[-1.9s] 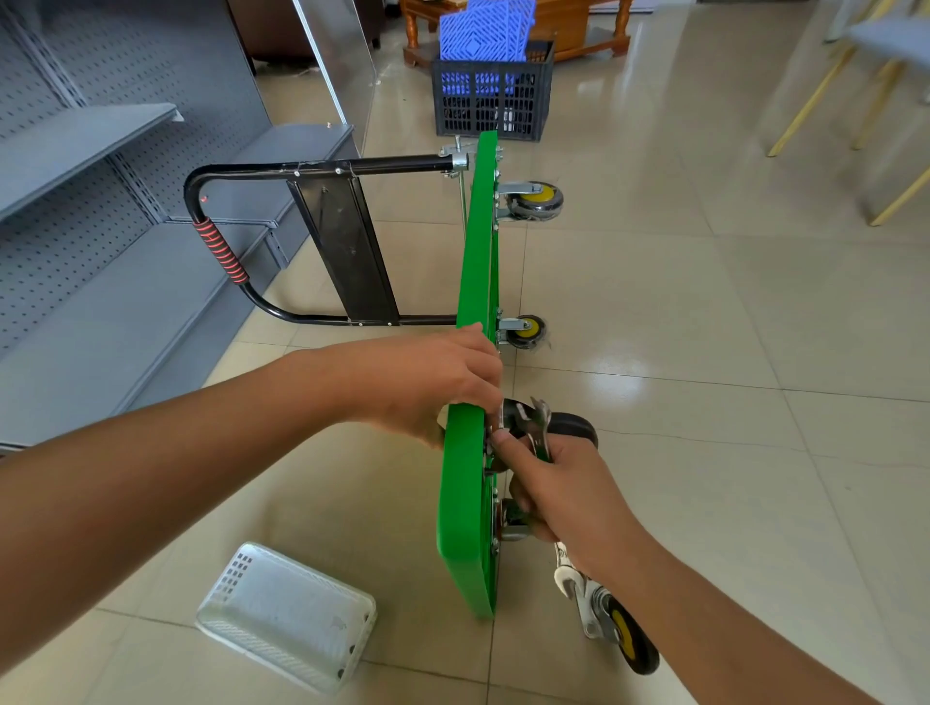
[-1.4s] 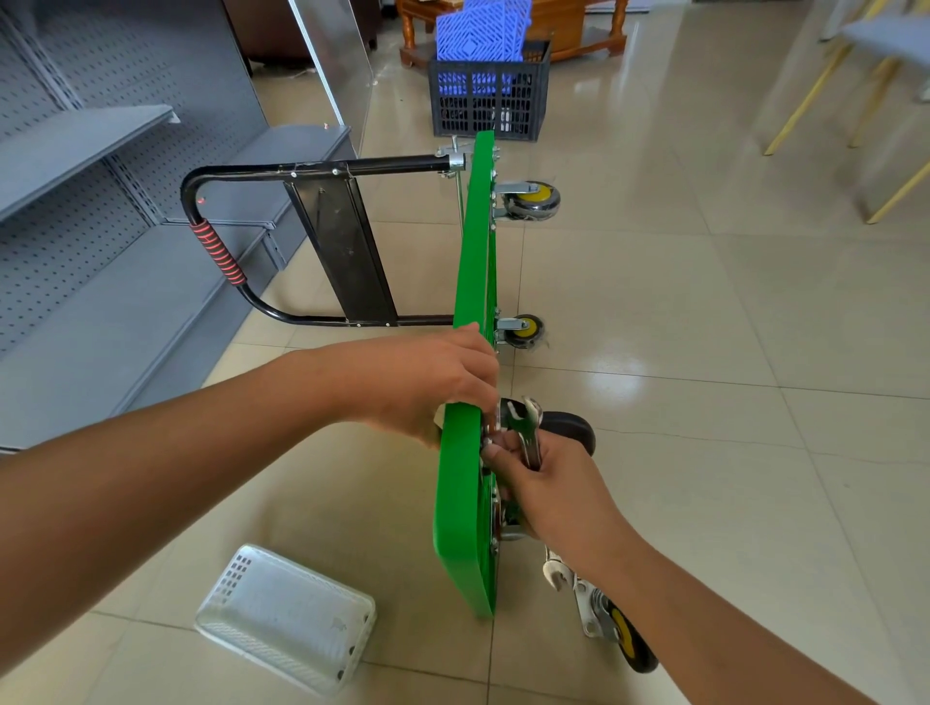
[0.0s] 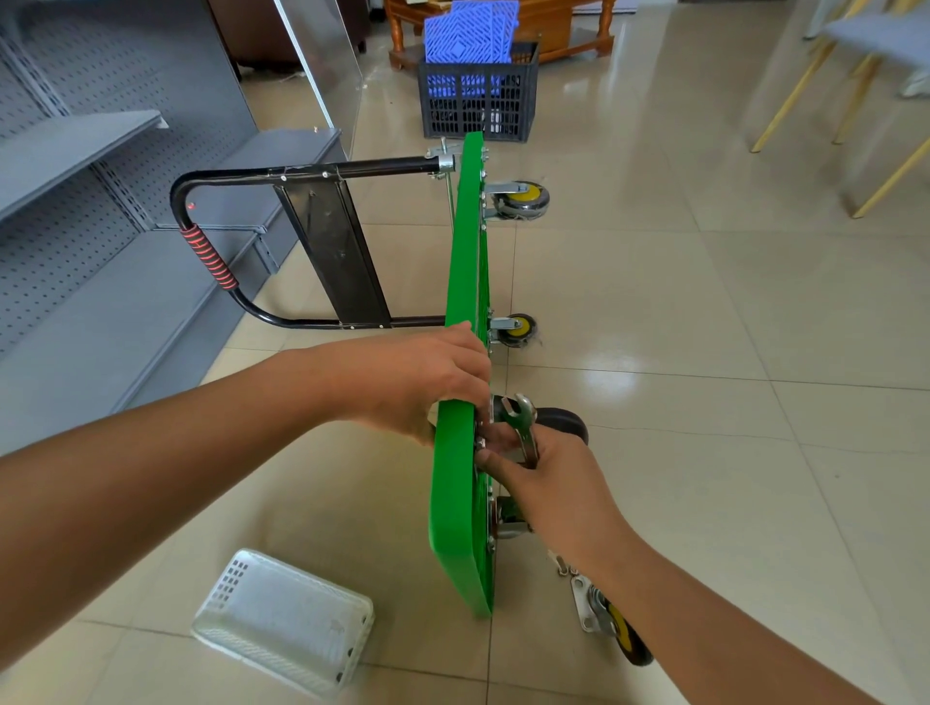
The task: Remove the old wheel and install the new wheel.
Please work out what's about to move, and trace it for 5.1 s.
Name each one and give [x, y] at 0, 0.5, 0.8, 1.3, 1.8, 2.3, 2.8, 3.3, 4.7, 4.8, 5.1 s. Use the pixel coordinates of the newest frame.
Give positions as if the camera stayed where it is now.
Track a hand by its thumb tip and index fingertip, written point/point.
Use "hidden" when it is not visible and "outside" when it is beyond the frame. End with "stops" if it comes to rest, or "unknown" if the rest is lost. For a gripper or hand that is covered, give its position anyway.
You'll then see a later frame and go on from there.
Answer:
silver double open-end wrench: [539, 486] [535, 484] [557, 457] [333, 421] [382, 629] [404, 634] [368, 583] [323, 377] [547, 397] stops
small steel hex nut: hidden hidden [346, 652] [346, 652] [346, 652] [334, 610] [320, 563] hidden [486, 375] stops
left hand: [446, 448]/[482, 416] [445, 449]/[485, 415] [436, 440]/[486, 372] [276, 470]/[275, 465] [311, 621]/[314, 620] [348, 647]/[350, 642] [314, 576]/[322, 563] [259, 366]/[250, 354] [461, 337]/[452, 348] stops
right hand: [477, 452]/[474, 442] [477, 447]/[470, 452] [490, 410]/[490, 423] [282, 401]/[279, 402] [348, 610]/[343, 618] [376, 607]/[374, 616] [324, 560]/[334, 582] [249, 344]/[266, 363] [490, 378]/[483, 370] stops

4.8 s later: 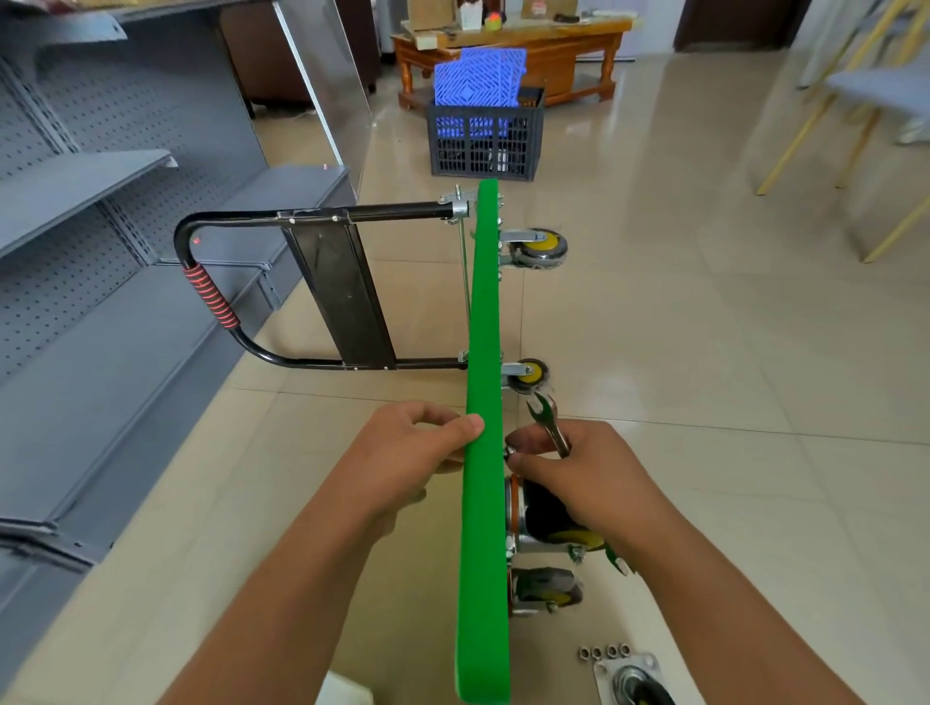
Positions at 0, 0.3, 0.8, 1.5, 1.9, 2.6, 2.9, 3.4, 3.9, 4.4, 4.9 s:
right hand: [516, 457]/[509, 446] [513, 453]/[509, 446] [513, 451]/[507, 450] [512, 451]/[524, 480] [512, 438]/[515, 462] [511, 457]/[515, 469] [509, 454]/[510, 464] [510, 441]/[513, 468] [515, 432]/[515, 464] [511, 449]/[520, 468] [507, 455]/[506, 459]

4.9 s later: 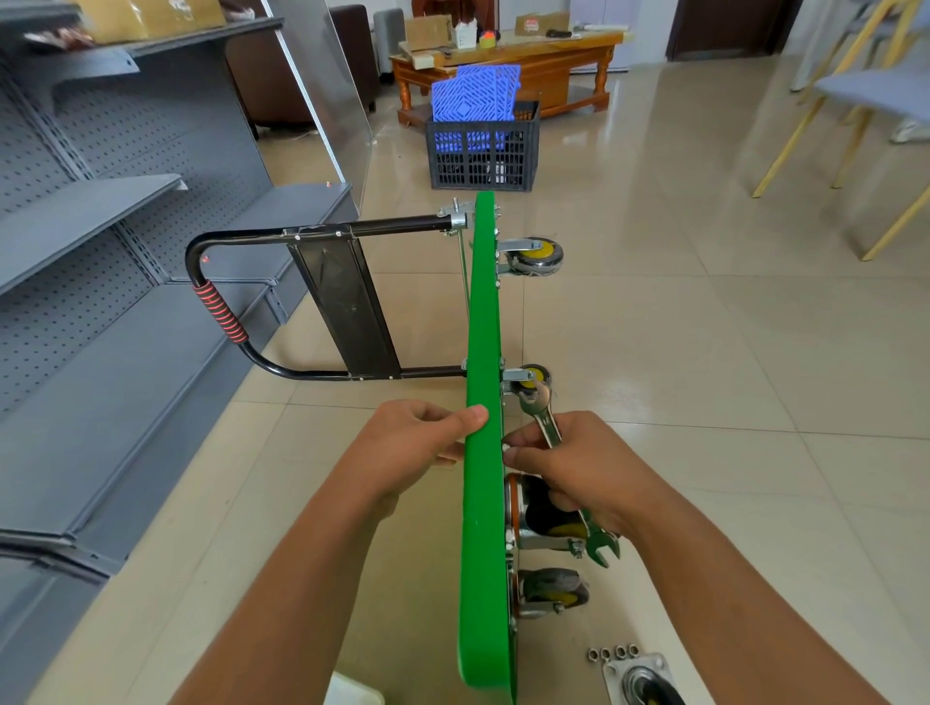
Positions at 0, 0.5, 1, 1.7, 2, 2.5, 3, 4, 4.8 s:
left hand: [484, 402]/[471, 428] [487, 404]/[471, 429] [485, 403]/[471, 427] [485, 403]/[470, 427] [485, 400]/[472, 427] [486, 401]/[472, 427] [486, 403]/[473, 430] [482, 403]/[470, 433] [458, 408]/[456, 436]
right hand: [507, 454]/[506, 458] [507, 460]/[505, 457] [508, 454]/[504, 455] [507, 458]/[503, 454] [509, 446]/[512, 465] [511, 446]/[508, 465] [507, 446]/[499, 453] [510, 444]/[507, 464] [507, 424]/[504, 444]

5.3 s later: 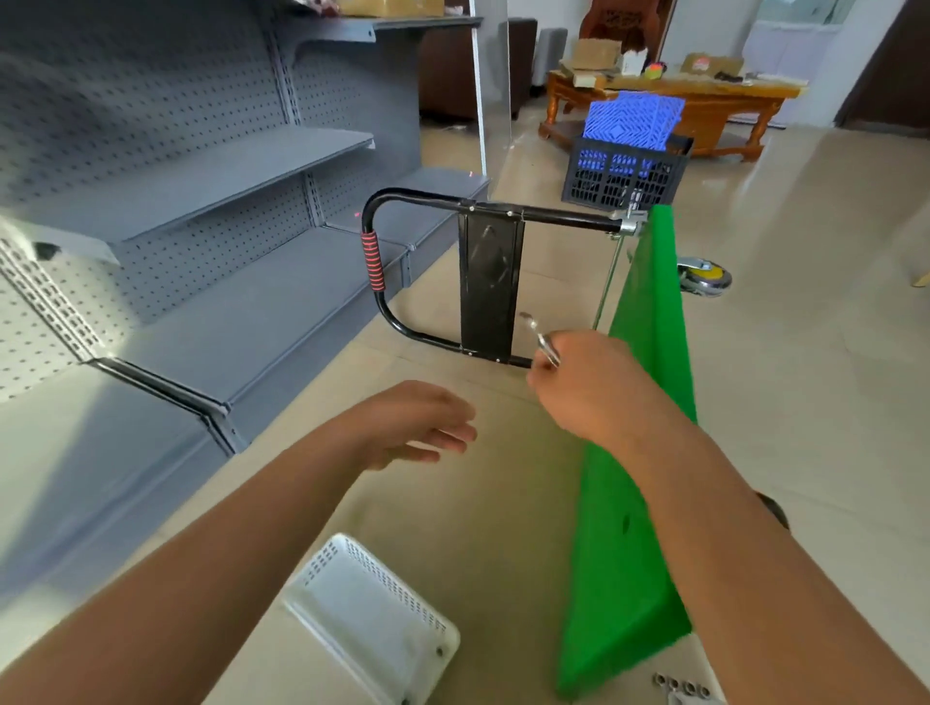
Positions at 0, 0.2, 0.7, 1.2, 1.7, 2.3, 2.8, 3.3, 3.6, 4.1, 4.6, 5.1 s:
silver double open-end wrench: [567, 381] [473, 509] [509, 684] [502, 666] [536, 432] [843, 498] [755, 612] [732, 612] stops
small steel hex nut: [439, 651] [439, 651] [428, 640] [420, 631] [479, 381] [784, 417] [718, 532] [702, 532] [689, 526] stops
left hand: [476, 411]/[474, 418] [430, 530]/[434, 532] [427, 663]/[450, 654] [415, 632]/[422, 626] [482, 406]/[486, 383] [717, 402]/[697, 389] [704, 453]/[660, 485] [728, 463]/[662, 486] [726, 460]/[656, 484] [715, 458]/[653, 485] stops
right hand: [543, 359]/[546, 380] [438, 493]/[443, 510] [477, 644]/[481, 673] [472, 620]/[471, 648] [488, 388]/[481, 396] [769, 430]/[752, 420] [696, 532]/[693, 520] [676, 533]/[682, 520] [672, 535]/[673, 518] [670, 539]/[668, 519] [669, 536]/[668, 516] [674, 531]/[666, 529]

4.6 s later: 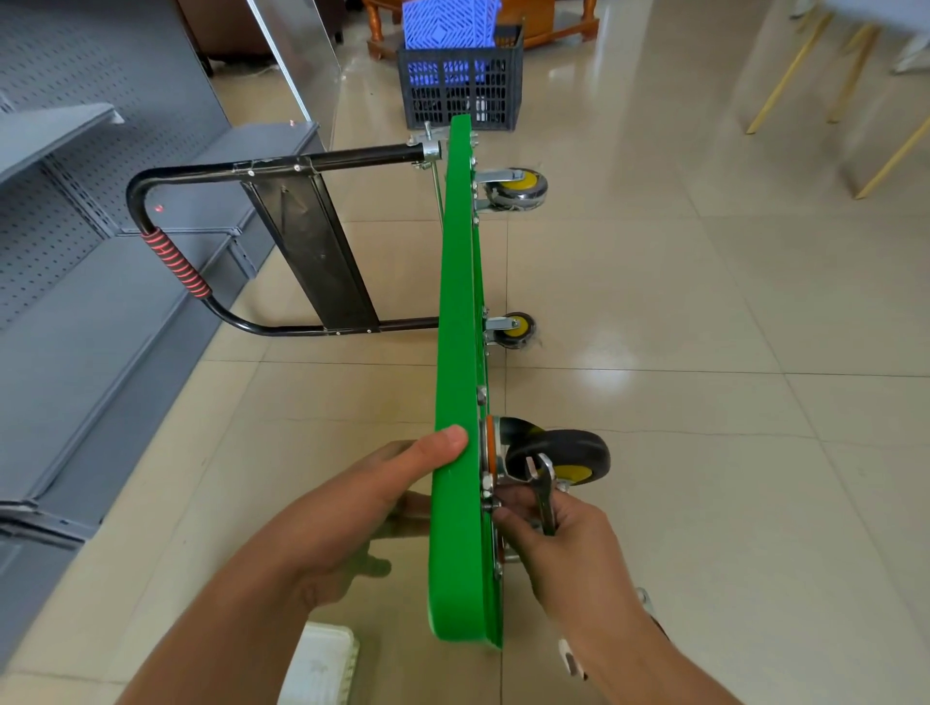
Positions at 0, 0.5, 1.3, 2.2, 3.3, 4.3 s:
right hand: [493, 508]/[483, 490] [498, 500]/[484, 505] [492, 498]/[479, 513] [503, 512]/[485, 514] [523, 521]/[509, 542] [498, 499]/[480, 512]

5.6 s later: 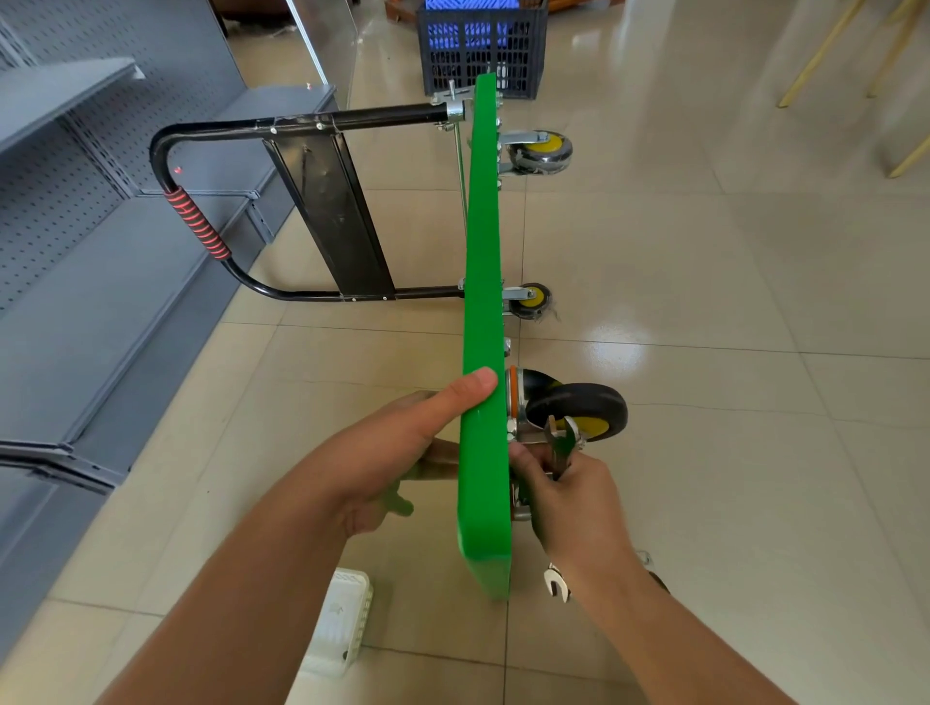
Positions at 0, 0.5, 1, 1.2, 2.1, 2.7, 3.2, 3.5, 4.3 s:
silver double open-end wrench: [559, 509] [562, 509] [560, 513] [558, 508] [560, 506] [488, 338] [314, 518] [373, 610] [381, 603]
left hand: [493, 378]/[494, 411] [500, 377]/[492, 405] [491, 377]/[490, 407] [493, 375]/[492, 407] [496, 376]/[494, 413] [349, 351]/[363, 378] [268, 547]/[280, 554] [319, 627]/[327, 628] [336, 629]/[343, 615]
right hand: [509, 443]/[495, 458] [508, 447]/[496, 445] [506, 449]/[495, 443] [508, 438]/[495, 453] [502, 438]/[495, 465] [423, 327]/[431, 347] [274, 510]/[286, 524] [338, 600]/[338, 604] [354, 585]/[341, 600]

